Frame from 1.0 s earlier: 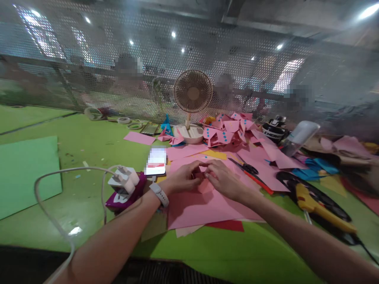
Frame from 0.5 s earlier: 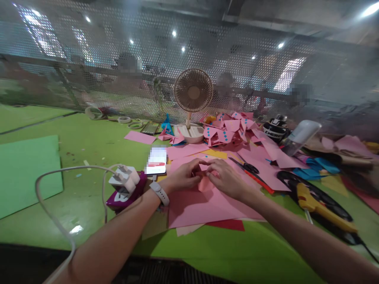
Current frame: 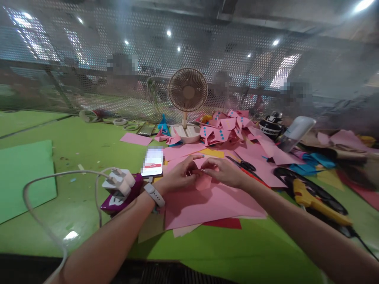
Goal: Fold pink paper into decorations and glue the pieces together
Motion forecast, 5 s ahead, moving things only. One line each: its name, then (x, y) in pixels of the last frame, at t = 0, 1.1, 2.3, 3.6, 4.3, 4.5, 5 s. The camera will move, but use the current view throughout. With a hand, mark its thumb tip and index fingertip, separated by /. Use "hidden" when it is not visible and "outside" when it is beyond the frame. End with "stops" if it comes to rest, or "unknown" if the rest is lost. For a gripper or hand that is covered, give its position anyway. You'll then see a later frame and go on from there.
right hand: (203, 171)/(202, 172) (208, 168)/(204, 168) (208, 166)/(205, 169) (206, 168)/(204, 170) (209, 164)/(206, 162) (209, 168)/(207, 170) (206, 170)/(205, 174)

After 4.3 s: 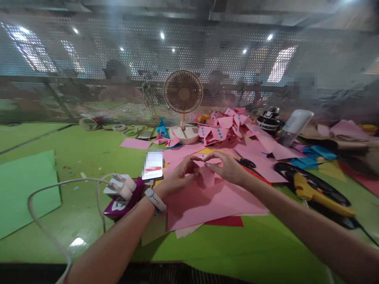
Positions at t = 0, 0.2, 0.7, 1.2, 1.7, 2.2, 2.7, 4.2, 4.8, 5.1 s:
folded pink paper piece: (205, 171) (205, 172) (205, 172) (202, 171) (208, 170) (212, 172) (213, 172) (219, 187) (212, 184) (211, 184)
yellow hot glue gun: (315, 196) (315, 196) (315, 196) (315, 196) (315, 196) (311, 192) hidden (343, 218) stops
left hand: (201, 174)/(203, 162) (201, 173)/(202, 162) (201, 172)/(203, 162) (187, 155)/(192, 150) (187, 162)/(187, 163) (202, 186)/(198, 169) (200, 186)/(194, 175) (212, 196)/(202, 187) stops
right hand: (208, 164)/(205, 162) (208, 168)/(206, 170) (205, 170)/(205, 174) (207, 166)/(206, 168) (222, 164)/(216, 161) (316, 198)/(308, 188) unknown

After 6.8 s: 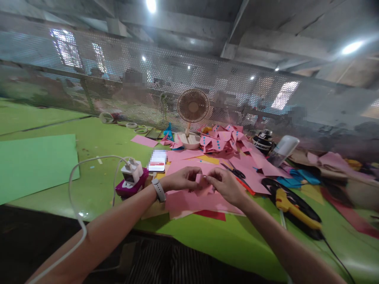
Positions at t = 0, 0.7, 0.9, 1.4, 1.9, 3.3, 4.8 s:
yellow hot glue gun: (291, 208) (291, 208) (288, 204) (288, 202) (268, 178) (232, 186) (223, 191)
left hand: (203, 189)/(200, 183) (199, 182)/(195, 178) (196, 179)/(193, 177) (194, 177)/(192, 177) (194, 179)/(191, 175) stops
right hand: (205, 177)/(207, 183) (247, 178)/(244, 177) (292, 203)/(290, 195) (298, 213)/(301, 210) (259, 183)/(261, 184) (219, 190)/(215, 192) (211, 198)/(212, 198)

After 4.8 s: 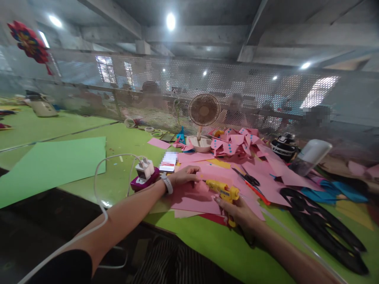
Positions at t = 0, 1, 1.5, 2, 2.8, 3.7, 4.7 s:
folded pink paper piece: (207, 179) (207, 180) (207, 180) (208, 179) (208, 179) (208, 179) (215, 179)
yellow hot glue gun: (226, 193) (226, 194) (226, 194) (226, 194) (226, 193) (226, 194) (297, 199)
right hand: (216, 200)/(218, 201) (215, 200)/(219, 205) (215, 200)/(217, 202) (214, 200)/(217, 203) (215, 201)/(213, 196) (216, 199)/(218, 206) (293, 206)/(302, 204)

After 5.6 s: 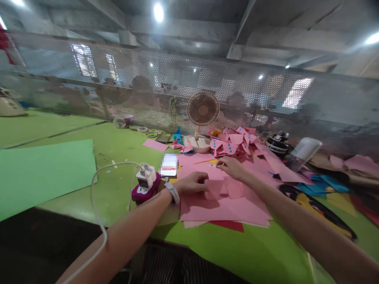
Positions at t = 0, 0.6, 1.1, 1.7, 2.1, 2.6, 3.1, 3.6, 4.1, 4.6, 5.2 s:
folded pink paper piece: (223, 188) (214, 178) (215, 179) (214, 179) (216, 179) (215, 179) (216, 179) (211, 177) stops
left hand: (209, 190)/(207, 187) (207, 189)/(206, 187) (206, 190)/(207, 187) (207, 190)/(208, 188) (207, 190)/(208, 188) (207, 189)/(208, 188) (207, 190)/(208, 188) (207, 169)/(205, 173) (190, 156)/(202, 160) (190, 155)/(204, 158) (196, 154)/(208, 159)
right hand: (219, 166)/(218, 167) (205, 164)/(205, 164) (205, 164)/(204, 163) (207, 163)/(206, 163) (209, 162)/(208, 162) (206, 163)/(206, 163) (205, 164)/(205, 164) (210, 155)/(210, 157) (200, 166)/(198, 167) (203, 167)/(197, 167) (205, 166)/(203, 167)

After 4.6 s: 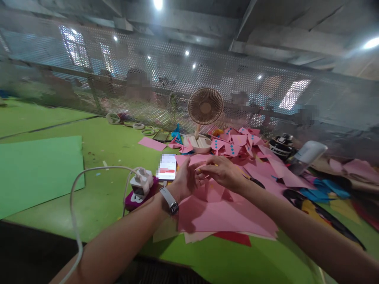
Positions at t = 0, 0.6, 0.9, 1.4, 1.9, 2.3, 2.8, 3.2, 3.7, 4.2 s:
folded pink paper piece: (220, 191) (220, 191) (220, 188) (224, 183) (225, 186) (226, 187) (221, 193) (222, 189) stops
left hand: (192, 158)/(207, 161) (200, 157)/(212, 163) (212, 170)/(212, 171) (212, 181)/(212, 182) (214, 182)/(214, 185) (214, 181)/(214, 184) (213, 191)/(204, 190) (216, 189)/(209, 185) (219, 187)/(212, 188) (218, 187)/(214, 189)
right hand: (206, 172)/(200, 172) (209, 170)/(206, 171) (217, 171)/(215, 172) (220, 177)/(218, 178) (220, 180)/(217, 180) (220, 181)/(218, 182) (224, 193)/(223, 197) (223, 190)/(221, 194) (223, 186)/(221, 189) (223, 184)/(222, 189)

